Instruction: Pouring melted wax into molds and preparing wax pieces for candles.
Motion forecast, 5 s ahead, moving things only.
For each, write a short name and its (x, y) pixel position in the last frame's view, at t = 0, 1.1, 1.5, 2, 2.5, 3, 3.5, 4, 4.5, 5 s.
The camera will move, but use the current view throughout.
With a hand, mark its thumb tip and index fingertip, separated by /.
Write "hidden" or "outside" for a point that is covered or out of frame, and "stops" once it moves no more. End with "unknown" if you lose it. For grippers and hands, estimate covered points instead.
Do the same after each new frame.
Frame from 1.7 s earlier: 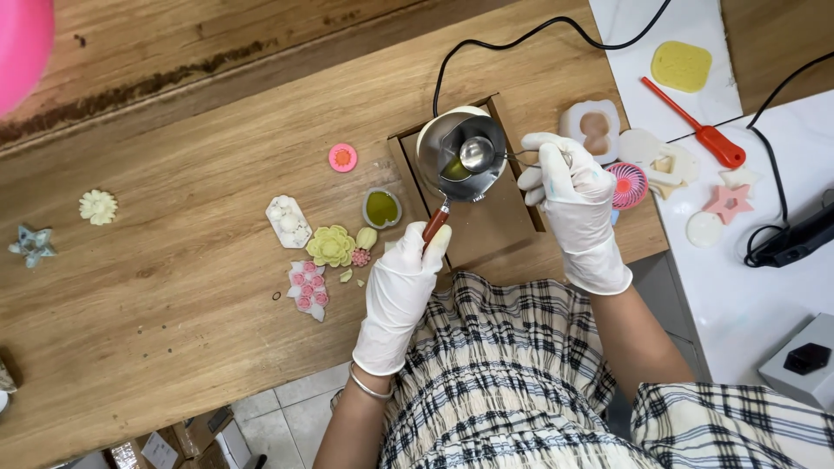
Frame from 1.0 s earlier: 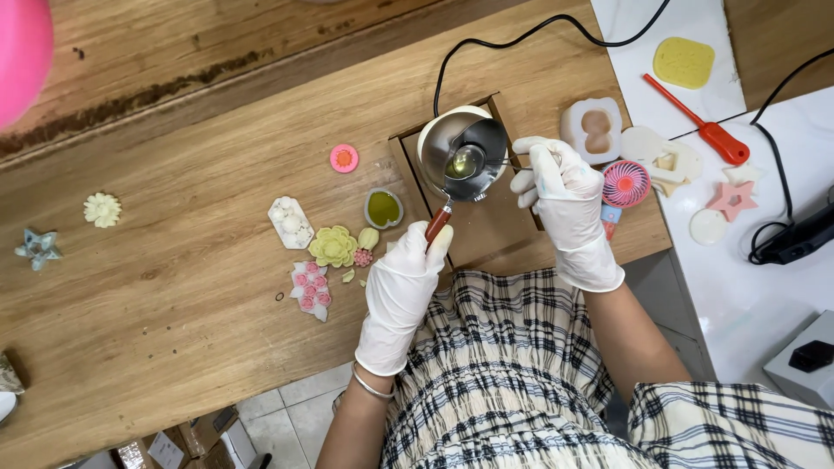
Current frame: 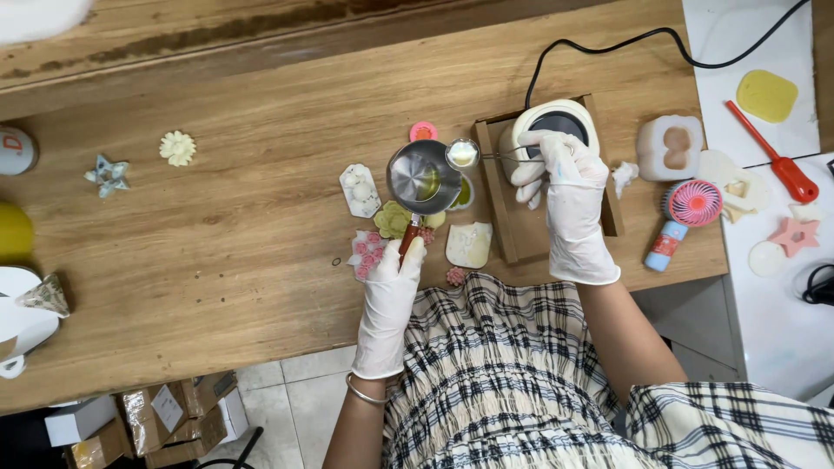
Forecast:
steel melting pot with wooden handle: (425, 177) (345, 198) (348, 199) (375, 190) (371, 196) (364, 201) (364, 202) (366, 203) (377, 200) (412, 190)
metal spoon with wire handle: (485, 155) (452, 133) (451, 130) (473, 121) (459, 129) (454, 135) (453, 134) (453, 132) (454, 149) (423, 200)
left hand: (420, 247)/(417, 242) (351, 267)/(349, 265) (355, 267)/(352, 264) (374, 256)/(373, 257) (372, 261)/(372, 262) (366, 268)/(363, 266) (366, 268)/(362, 266) (367, 269)/(362, 267) (376, 262)/(371, 255) (401, 260)/(394, 256)
right hand: (553, 136)/(527, 142) (486, 130)/(476, 128) (491, 125)/(479, 125) (531, 118)/(513, 118) (508, 123)/(492, 123) (487, 129)/(476, 130) (478, 131)/(471, 128) (485, 128)/(475, 127) (517, 143)/(498, 144) (463, 191)/(450, 192)

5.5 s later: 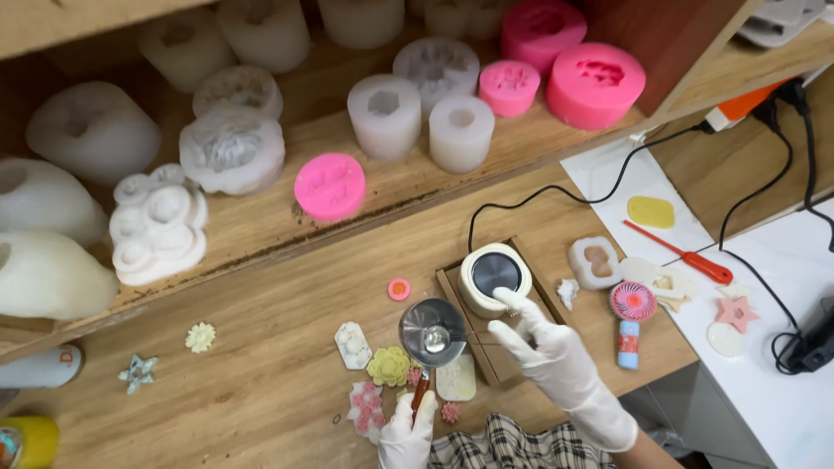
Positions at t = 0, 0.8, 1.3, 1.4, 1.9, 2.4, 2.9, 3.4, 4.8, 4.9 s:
steel melting pot with wooden handle: (433, 332) (438, 328) (441, 326) (446, 326) (405, 335) (351, 352) (368, 335) stops
metal spoon with wire handle: (461, 343) (462, 334) (463, 329) (468, 330) (424, 336) (371, 349) (389, 333) stops
round pink silicone flower mold: (509, 86) (507, 82) (568, 144) (571, 162) (494, 264) (479, 341) (518, 307) (570, 314) (480, 352) (473, 349)
right hand: (498, 334)/(504, 293) (504, 115)/(482, 24) (557, 158)/(577, 57) (565, 179)/(581, 84) (487, 281)/(477, 218) (469, 348)/(462, 317) (522, 309)/(516, 283) (575, 307)/(569, 292) (479, 356)/(470, 342) (474, 352)/(466, 337)

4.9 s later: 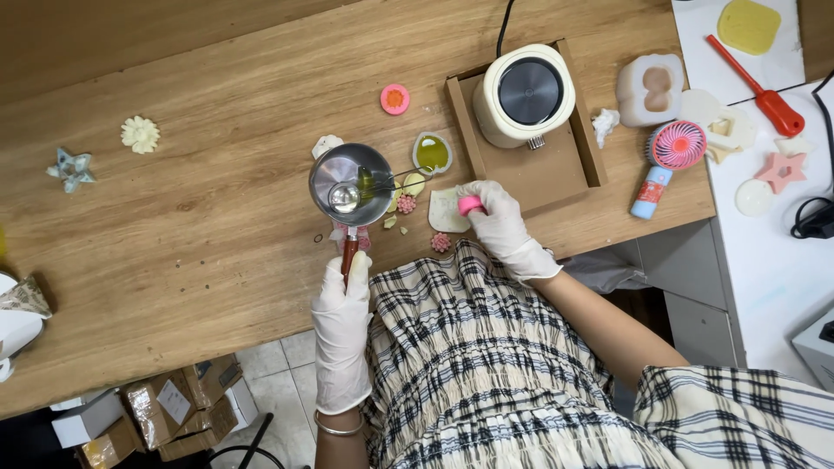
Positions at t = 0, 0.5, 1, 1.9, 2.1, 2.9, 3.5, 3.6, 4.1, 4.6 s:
steel melting pot with wooden handle: (352, 185) (356, 188) (299, 189) (306, 170) (294, 182) (295, 186) (294, 197) (305, 178) (516, 83) (533, 89)
metal spoon with wire handle: (378, 186) (382, 190) (329, 187) (335, 168) (323, 178) (321, 183) (317, 192) (332, 176) (538, 99) (558, 98)
round pink silicone flower mold: (470, 206) (436, 204) (379, 148) (371, 146) (370, 148) (451, 169) (524, 206) (565, 203) (676, 220) (675, 220)
left hand: (363, 261)/(364, 262) (367, 263)/(363, 261) (329, 264)/(326, 264) (333, 246)/(330, 245) (325, 257)/(318, 259) (320, 248)/(329, 251) (320, 251)/(335, 256) (329, 245)/(341, 251) (485, 168)/(482, 174) (508, 156)/(510, 171)
right hand: (472, 210)/(465, 194) (447, 222)/(434, 207) (386, 146)/(390, 137) (403, 136)/(405, 133) (370, 149)/(381, 141) (456, 166)/(450, 143) (546, 189)/(527, 174) (587, 189)/(572, 173) (699, 211)/(688, 197) (695, 214)/(687, 198)

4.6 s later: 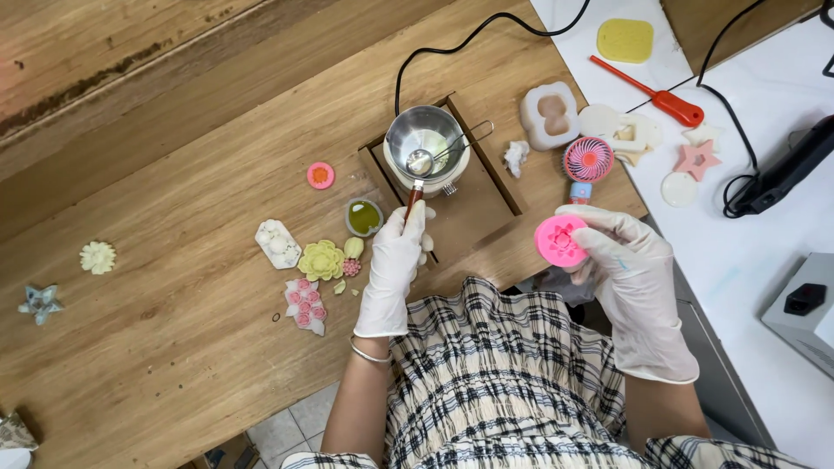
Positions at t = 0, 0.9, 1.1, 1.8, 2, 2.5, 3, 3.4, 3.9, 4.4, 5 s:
round pink silicone flower mold: (563, 241) (472, 273) (471, 278) (412, 283) (403, 288) (420, 298) (421, 287) (429, 281) (432, 270) stops
left hand: (421, 205)/(431, 217) (455, 280)/(464, 257) (452, 283)/(464, 262) (393, 278)/(405, 274) (389, 283)/(384, 277) (406, 301)/(405, 287) (412, 296)/(419, 285) (429, 279)/(431, 279) (430, 269)/(437, 280) (429, 266)/(431, 259) (403, 258)/(413, 267)
right hand: (583, 231)/(576, 217) (512, 253)/(479, 251) (510, 255)/(477, 255) (420, 276)/(407, 272) (410, 274)/(399, 277) (426, 290)/(416, 294) (434, 271)/(422, 276) (436, 271)/(427, 272) (436, 260)/(429, 260) (437, 260)/(432, 260) (440, 257)/(441, 264)

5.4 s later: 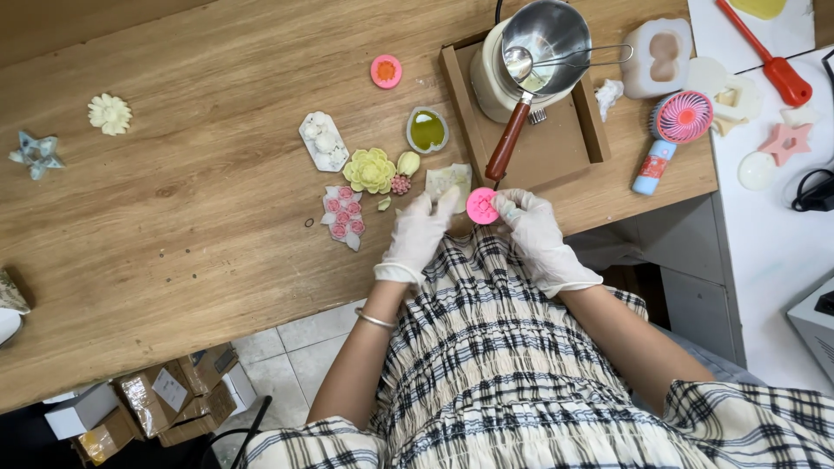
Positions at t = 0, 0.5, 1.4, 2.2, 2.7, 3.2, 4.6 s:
round pink silicone flower mold: (483, 206) (470, 218) (474, 242) (408, 245) (433, 243) (419, 232) (366, 130)
left hand: (454, 197)/(444, 204) (468, 222)/(466, 217) (461, 237)/(462, 227) (392, 253)/(405, 245) (402, 241)/(425, 239) (403, 228)/(400, 223) (360, 123)/(354, 121)
right hand: (495, 197)/(490, 201) (479, 226)/(473, 219) (483, 239)/(478, 241) (420, 236)/(420, 241) (440, 226)/(431, 250) (449, 218)/(461, 166) (503, 248)/(489, 229)

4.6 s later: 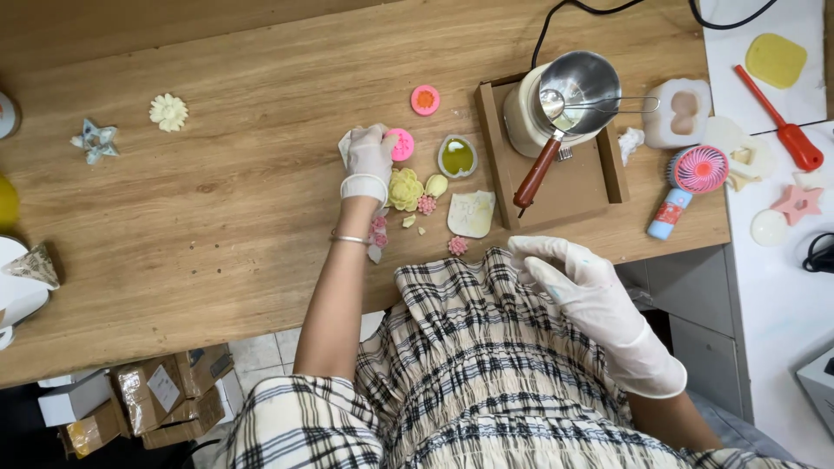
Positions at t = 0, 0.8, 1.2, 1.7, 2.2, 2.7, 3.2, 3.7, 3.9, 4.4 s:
steel melting pot with wooden handle: (579, 94) (579, 94) (569, 89) (561, 78) (472, 107) (426, 117) (420, 121) (412, 119) stops
metal spoon with wire handle: (596, 104) (596, 104) (582, 94) (567, 89) (513, 105) (457, 118) (449, 121) (443, 118) (443, 128) (441, 130)
left hand: (394, 137)/(389, 135) (564, 205)/(530, 181) (548, 161)/(548, 177) (531, 166)/(527, 175) (461, 200)/(447, 191) (424, 205)/(407, 206) (419, 206)/(403, 205) stops
right hand: (528, 266)/(515, 246) (672, 115)/(666, 102) (634, 90)/(626, 81) (607, 97)/(586, 86) (564, 127)/(551, 103) (509, 114)/(492, 106) (498, 114)/(480, 112) (491, 123)/(478, 108) (485, 121)/(470, 116) (491, 118)/(471, 120)

